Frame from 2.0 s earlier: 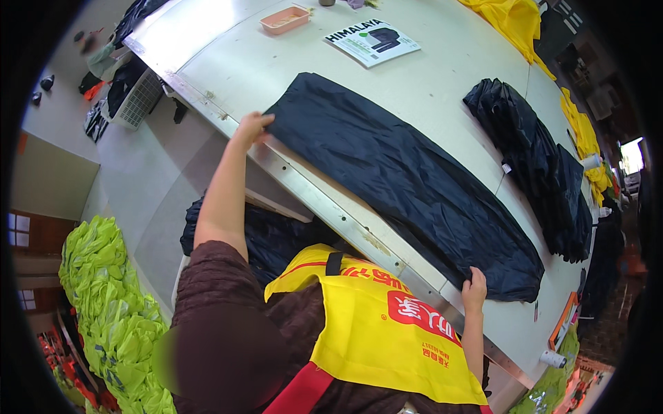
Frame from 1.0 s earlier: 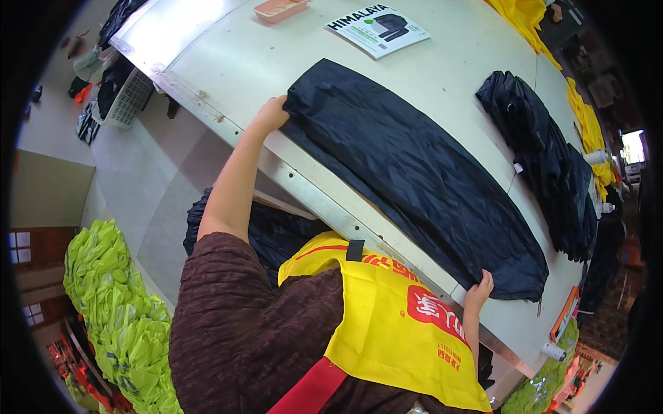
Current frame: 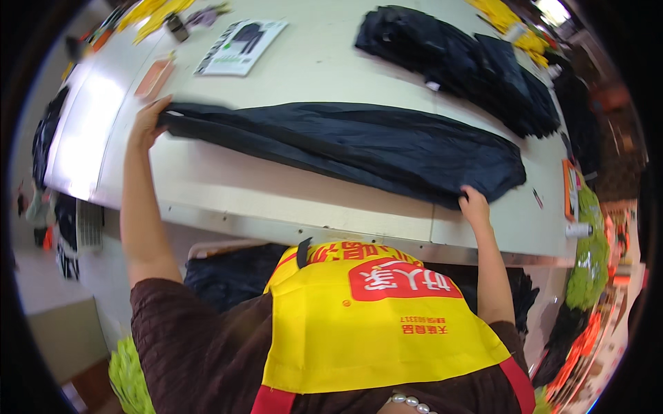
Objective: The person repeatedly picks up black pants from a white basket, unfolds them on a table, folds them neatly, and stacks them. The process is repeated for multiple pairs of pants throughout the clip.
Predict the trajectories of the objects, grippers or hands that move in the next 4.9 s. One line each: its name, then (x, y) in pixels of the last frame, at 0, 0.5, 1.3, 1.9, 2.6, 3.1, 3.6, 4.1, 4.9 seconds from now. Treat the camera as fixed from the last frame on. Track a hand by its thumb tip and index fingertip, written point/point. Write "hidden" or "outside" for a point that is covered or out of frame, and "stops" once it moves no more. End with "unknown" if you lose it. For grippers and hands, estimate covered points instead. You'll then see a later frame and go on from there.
black pants: (357, 143) (354, 157) (372, 180) (390, 178) (414, 181) (416, 178) (409, 182) stops
pink thread snips: (538, 198) (538, 198) (538, 198) (538, 198) (538, 198) (530, 199) (529, 196) (529, 170) (463, 140)
left hand: (163, 90)/(166, 94) (133, 168)/(133, 167) (157, 192)/(158, 199) (387, 136)/(387, 129) (451, 137)/(443, 138) (449, 132)/(438, 131) (449, 139)/(442, 138) (448, 133)/(441, 135) (451, 130)/(444, 132)
right hand: (464, 196)/(463, 186) (419, 213)/(430, 199) (500, 205)/(504, 209) (443, 172)/(455, 155) (443, 172)/(452, 157) (537, 210)/(538, 198) (528, 207)/(531, 205) (529, 179)/(522, 171) (464, 143)/(465, 149)

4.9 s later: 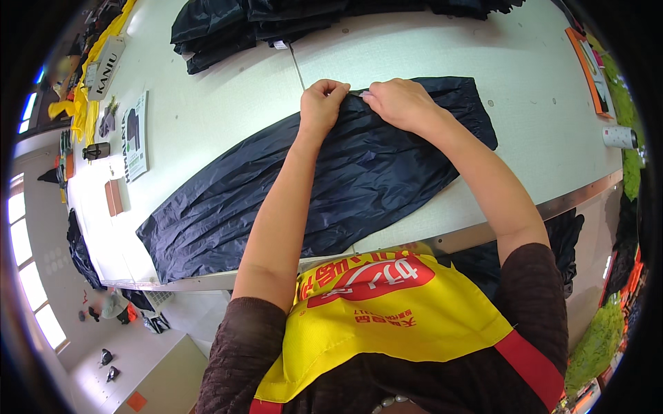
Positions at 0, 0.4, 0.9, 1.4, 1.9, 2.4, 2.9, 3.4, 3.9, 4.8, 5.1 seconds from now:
black pants: (331, 174) (316, 177) (273, 199) (260, 187) (275, 180) (275, 184) (269, 180) (281, 162) (237, 190) (307, 129) (306, 132)
pink thread snips: (362, 93) (534, 96) (547, 147) (547, 147) (547, 147) (547, 147) (547, 147) (547, 147) (547, 147) (548, 138) (540, 139)
left hand: (345, 84)/(341, 90) (191, 180)/(198, 185) (210, 277)/(195, 264) (184, 263)/(176, 252) (168, 235)/(169, 233) (168, 235)/(156, 234) (164, 232)/(150, 232) (174, 236)/(176, 235) (141, 157)/(133, 136) (351, 133)/(347, 108) (351, 136)/(346, 109)
right hand: (366, 96)/(381, 98) (537, 106)/(536, 104) (423, 194)/(399, 183) (448, 168)/(428, 158) (417, 101)/(443, 97) (416, 92)/(443, 74) (425, 89)/(438, 62) (252, 211)/(239, 182) (246, 249)/(224, 221) (544, 139)/(560, 139) (536, 137)/(535, 140)

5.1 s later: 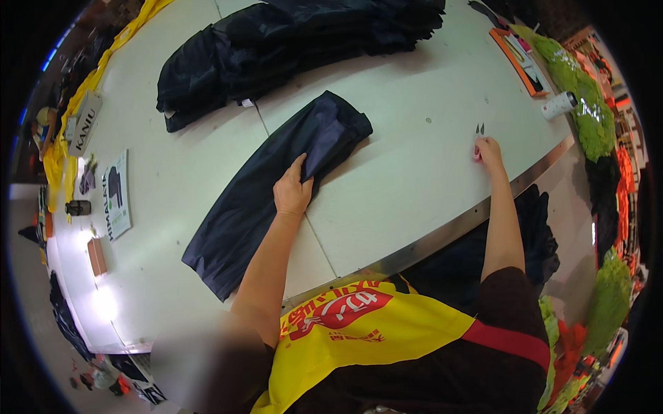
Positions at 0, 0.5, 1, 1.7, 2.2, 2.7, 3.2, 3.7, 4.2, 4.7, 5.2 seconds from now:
black pants: (271, 181) (267, 188) (271, 191) (267, 191) (265, 193) (269, 193) (270, 192) (309, 183) (317, 181) (300, 207) (188, 141)
pink thread snips: (479, 139) (388, 108) (369, 110) (463, 137) stops
left hand: (310, 177)/(303, 154) (313, 178)/(304, 154) (318, 178)/(307, 154) (314, 176)/(305, 152) (328, 173)/(328, 150) (228, 225)/(203, 211) (213, 253)/(212, 250) (313, 170)/(311, 157) (296, 183)/(280, 168) (300, 251)/(280, 225) (276, 277)/(260, 260)
right hand: (476, 139)/(476, 142) (394, 106)/(396, 115) (372, 109)/(385, 115) (422, 127)/(429, 110) (369, 149)/(369, 137) (320, 142)/(322, 118) (261, 196)/(257, 174) (282, 205)/(275, 196) (315, 193)/(311, 197) (319, 233)/(337, 203) (198, 114)/(198, 73)

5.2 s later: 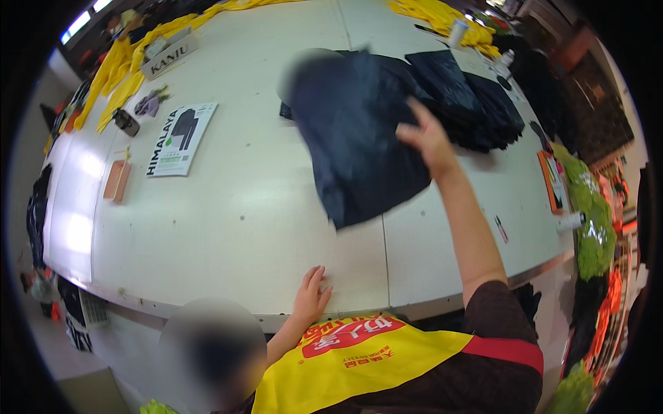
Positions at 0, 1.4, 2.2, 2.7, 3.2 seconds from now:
black pants: hidden (268, 375) (256, 367) (257, 364) (352, 349)
left hand: (330, 290)/(323, 269) (262, 381)/(268, 388) (317, 405)/(316, 403) outside (313, 384)/(294, 368)
right hand: (398, 130)/(396, 98) (326, 370)/(319, 369) (248, 344)/(263, 348) (280, 371)/(261, 349) (374, 349)/(383, 325)

